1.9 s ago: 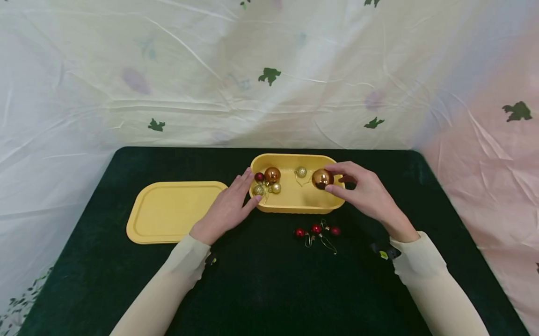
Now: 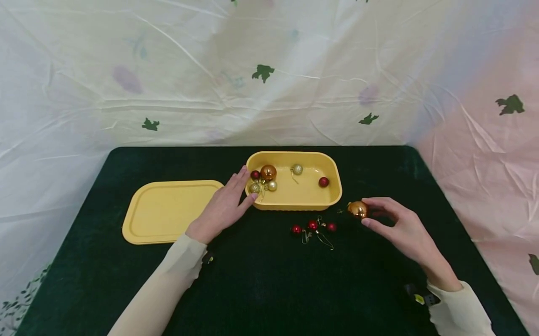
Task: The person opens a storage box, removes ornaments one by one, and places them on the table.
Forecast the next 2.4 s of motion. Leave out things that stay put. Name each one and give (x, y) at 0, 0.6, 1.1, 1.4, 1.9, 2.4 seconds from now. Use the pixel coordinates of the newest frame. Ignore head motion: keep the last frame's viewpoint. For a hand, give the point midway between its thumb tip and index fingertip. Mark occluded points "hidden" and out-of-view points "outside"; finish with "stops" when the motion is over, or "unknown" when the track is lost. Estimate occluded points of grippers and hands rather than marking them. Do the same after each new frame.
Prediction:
large shiny copper ball ornament: (358, 210) (351, 217) (347, 221) stops
right hand: (363, 210) (355, 215) (351, 219) (351, 220) (354, 212) (319, 186)

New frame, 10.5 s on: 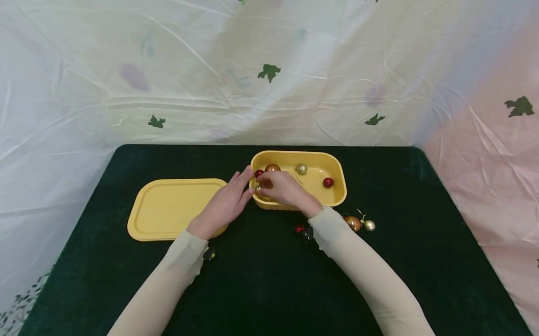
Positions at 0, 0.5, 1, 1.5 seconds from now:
glittery gold ball ornament: (259, 188) (262, 188) (275, 177) (302, 175)
right hand: (257, 186) (259, 187) (274, 176) (301, 174)

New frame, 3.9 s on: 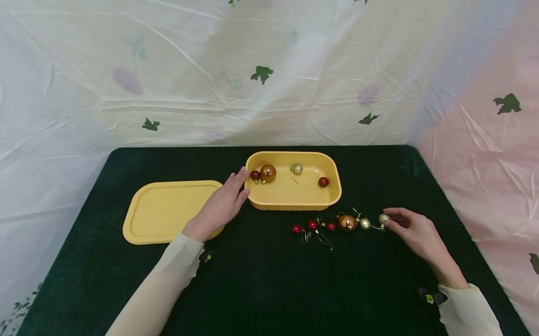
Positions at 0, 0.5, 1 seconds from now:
right hand: (385, 216) (381, 206) (333, 186)

